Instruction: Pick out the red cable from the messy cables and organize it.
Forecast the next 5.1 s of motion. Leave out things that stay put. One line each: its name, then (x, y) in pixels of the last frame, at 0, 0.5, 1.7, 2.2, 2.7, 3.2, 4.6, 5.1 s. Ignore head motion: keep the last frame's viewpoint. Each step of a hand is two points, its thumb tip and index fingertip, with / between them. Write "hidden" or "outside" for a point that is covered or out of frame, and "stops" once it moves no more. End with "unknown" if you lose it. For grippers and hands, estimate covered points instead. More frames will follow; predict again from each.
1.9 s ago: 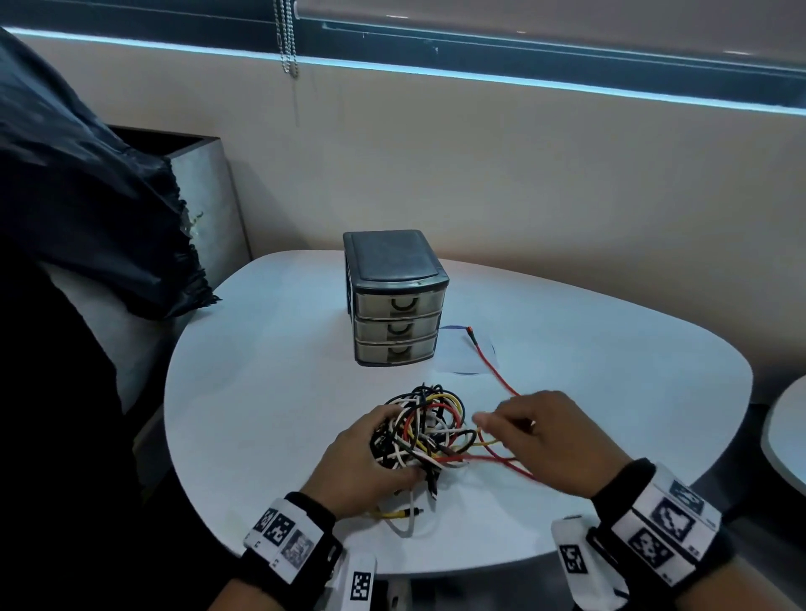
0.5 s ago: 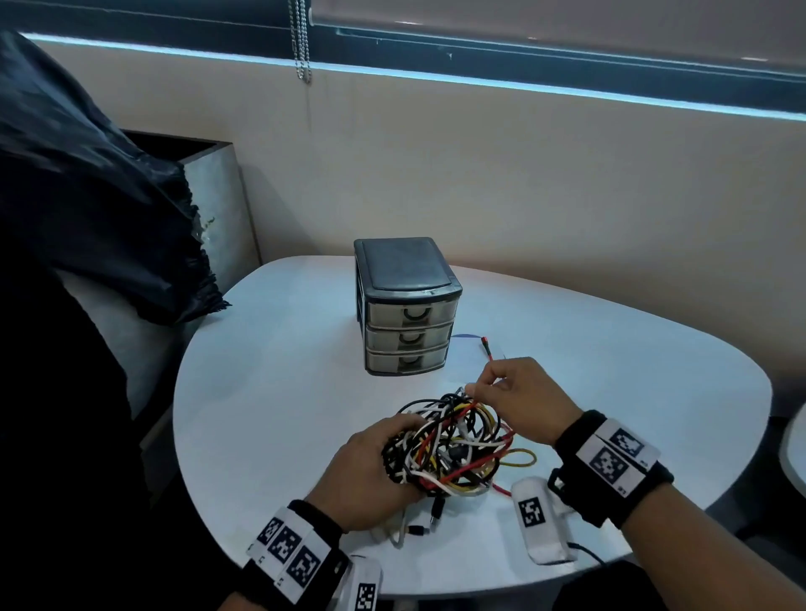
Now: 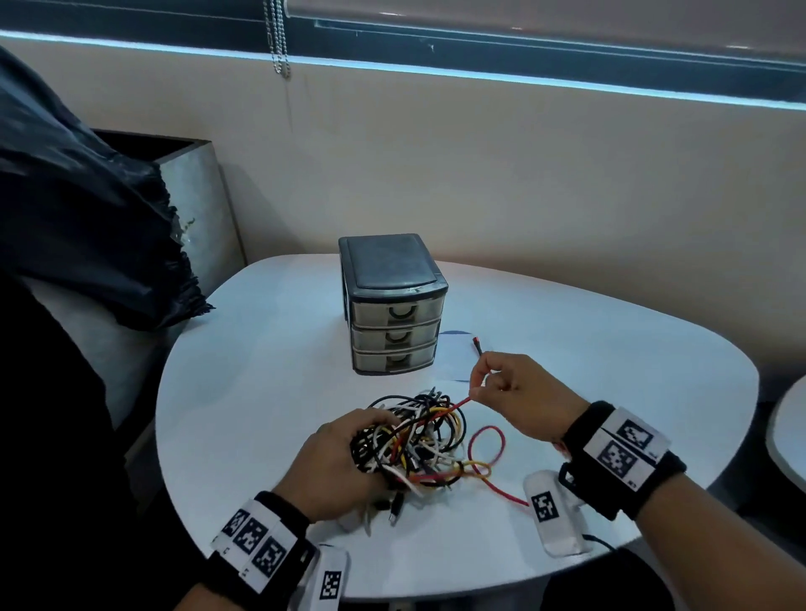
tangled bundle of black and white cables: (412, 441) (391, 431) (362, 407) (370, 397) (364, 402) (390, 409) (327, 388) (339, 396)
red cable: (489, 447) (531, 419) (552, 436) (536, 418) (544, 429) (511, 464) (550, 435) (519, 415)
yellow cable: (443, 435) (408, 409) (357, 463) (382, 394) (363, 392) (405, 381) (327, 380) (339, 393)
left hand: (403, 488)/(400, 424) (400, 471)/(389, 423) (359, 431)/(345, 405) (378, 431)/(358, 404) (383, 428)/(359, 401) (388, 439)/(373, 409) (339, 411)/(310, 388) (344, 422)/(326, 390)
right hand: (473, 390)/(479, 393) (420, 444)/(423, 453) (533, 388)/(527, 397) (436, 431)/(426, 411) (380, 409)/(386, 430) (471, 432)/(465, 443) (514, 342)/(508, 354) (521, 299)/(520, 276)

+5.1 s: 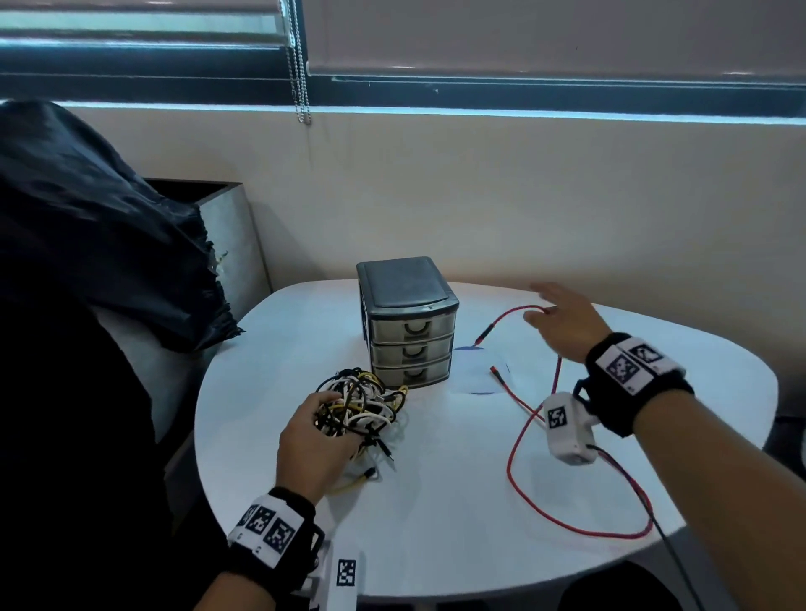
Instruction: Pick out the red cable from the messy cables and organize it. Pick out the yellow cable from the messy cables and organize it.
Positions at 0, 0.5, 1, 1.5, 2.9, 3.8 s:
tangled bundle of black and white cables: (359, 406) (388, 436) (390, 438) (375, 415) (319, 391) (361, 376)
red cable: (529, 422) (551, 428) stops
yellow cable: (359, 403) (400, 427) (402, 434) (380, 410) (327, 414) (349, 367)
left hand: (364, 430)/(347, 400) (373, 431)/(387, 417) (381, 437)/(401, 415) (361, 403)/(396, 393) (305, 400)/(342, 384) (336, 401)/(371, 383)
right hand: (526, 311)/(524, 291) (414, 441)/(423, 395) (404, 432)/(425, 374) (401, 435)/(404, 436) (410, 473)/(392, 480) (391, 436)/(380, 408)

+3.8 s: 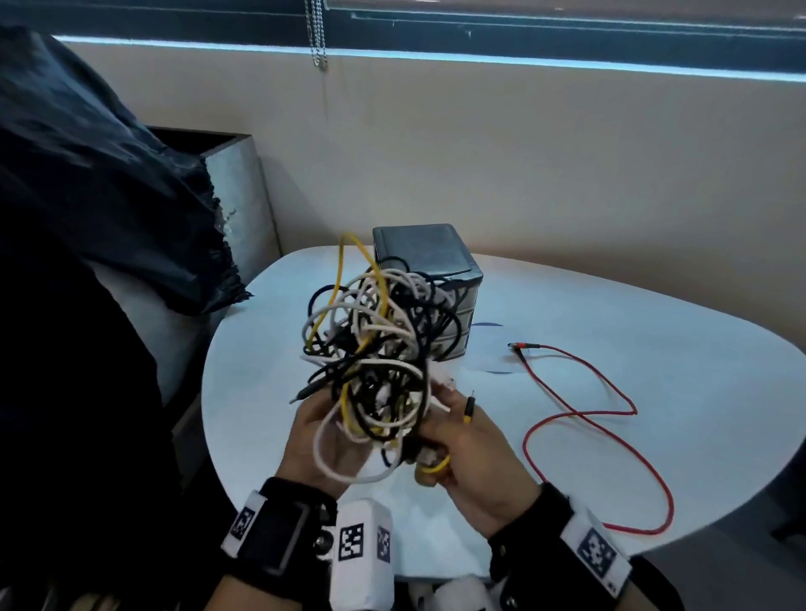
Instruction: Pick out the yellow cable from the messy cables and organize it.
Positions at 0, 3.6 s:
tangled bundle of black and white cables: (378, 353) (343, 452)
right hand: (408, 419)/(397, 389) (397, 425)/(405, 412)

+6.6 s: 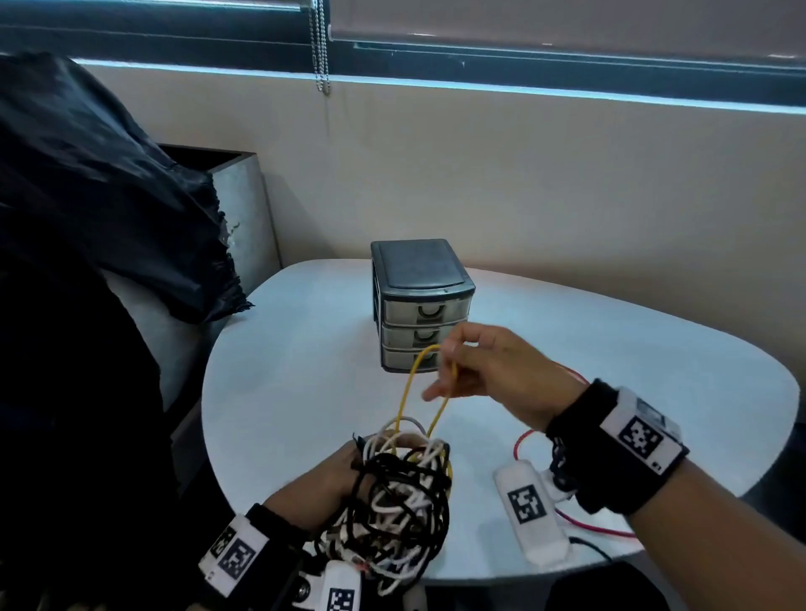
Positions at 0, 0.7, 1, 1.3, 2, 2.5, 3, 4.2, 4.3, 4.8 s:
tangled bundle of black and white cables: (395, 506) (394, 505) (387, 492) (389, 490) (394, 492) (402, 482) (414, 488) (351, 338) (345, 336) (345, 341)
yellow cable: (422, 355) (463, 320) (466, 315) (455, 331) (417, 405) (423, 394) (479, 509) (400, 392) (377, 401) (399, 434)
left hand: (413, 476)/(439, 456) (379, 495)/(410, 446) (366, 488)/(397, 443) (377, 492)/(396, 439) (399, 498)/(404, 432) (406, 476)/(408, 422) (421, 479)/(422, 424) (337, 328)/(364, 330) (334, 324)/(367, 322) (324, 336)/(347, 331)
right hand: (438, 349)/(443, 363) (436, 323)/(492, 328) (434, 315)/(499, 325) (434, 351)/(464, 345) (390, 419)/(394, 419) (410, 394)/(414, 404) (392, 411)/(401, 421) (371, 418)/(371, 427) (367, 415)/(374, 413) (410, 400)/(400, 427)

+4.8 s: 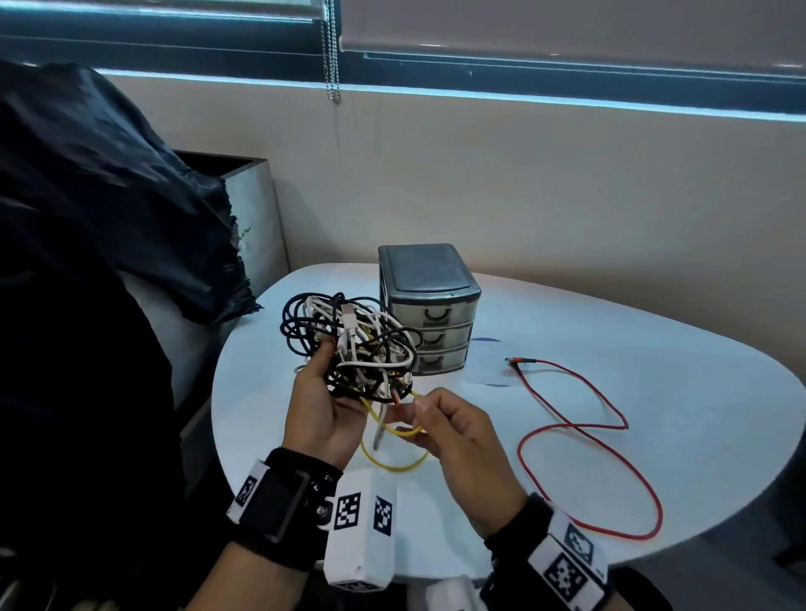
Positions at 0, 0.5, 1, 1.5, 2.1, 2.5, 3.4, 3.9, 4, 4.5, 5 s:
tangled bundle of black and white cables: (353, 343) (351, 344) (320, 335) (328, 335) (346, 340) (295, 336) (287, 325) (306, 312) (322, 313) (345, 318) (356, 326)
yellow cable: (405, 433) (427, 394) (442, 394) (390, 398) (376, 411) (463, 379) (452, 417) (387, 431) (379, 428) (397, 401) (442, 453)
left hand: (332, 337)/(355, 332) (337, 340)/(352, 335) (308, 329)/(324, 322) (319, 325)/(340, 329) (333, 336)/(365, 329) (288, 326)/(303, 326) (274, 316)/(291, 322) (290, 304)/(302, 304) (313, 308)/(322, 307) (327, 316)/(342, 307) (342, 325)/(364, 317)
right hand: (416, 400)/(407, 426) (421, 406)/(438, 434) (432, 415)/(440, 420) (428, 389)/(466, 369) (380, 402)/(378, 409) (498, 399)/(512, 402) (492, 387)/(501, 391) (440, 380)/(439, 377) (414, 373)/(407, 360) (398, 398)/(389, 406) (412, 369)/(410, 388)

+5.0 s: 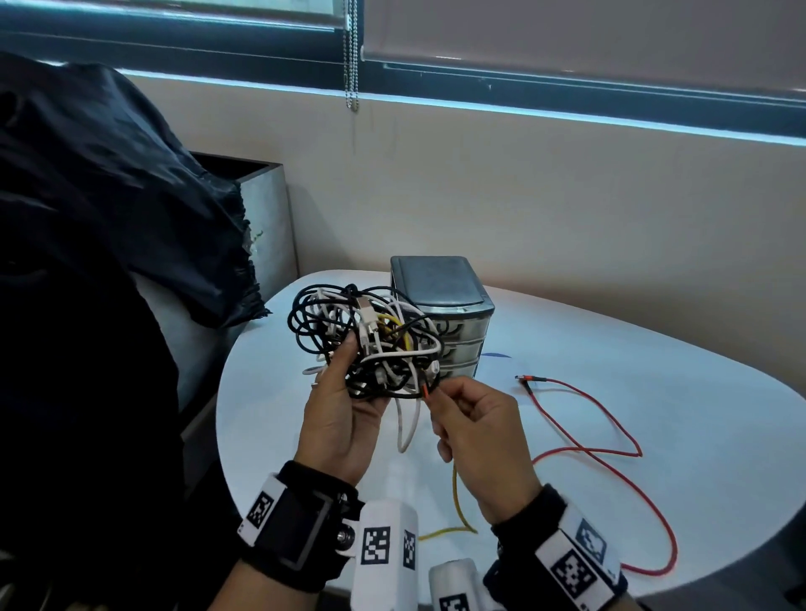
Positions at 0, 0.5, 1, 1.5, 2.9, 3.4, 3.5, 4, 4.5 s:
tangled bundle of black and white cables: (369, 340) (388, 350) (400, 360) (430, 367) (439, 416) (435, 421) (433, 424) (438, 438) (441, 428)
yellow cable: (455, 479) (434, 464) (420, 464) (422, 478) (476, 368) (492, 336) (451, 395) (521, 315) (501, 334)
left hand: (355, 339)/(377, 331) (371, 351)/(367, 342) (416, 367)/(371, 338) (447, 390)/(412, 342) (443, 438)/(428, 373) (437, 441)/(429, 378) (436, 442)/(429, 381) (432, 449)/(438, 393) (424, 442)/(441, 387)
right hand: (425, 389)/(423, 409) (460, 393)/(452, 379) (458, 376)/(451, 367) (462, 392)/(467, 397) (484, 364)/(481, 371) (487, 346)/(457, 321) (474, 367)/(468, 370) (543, 311)/(550, 324) (524, 346)/(530, 362)

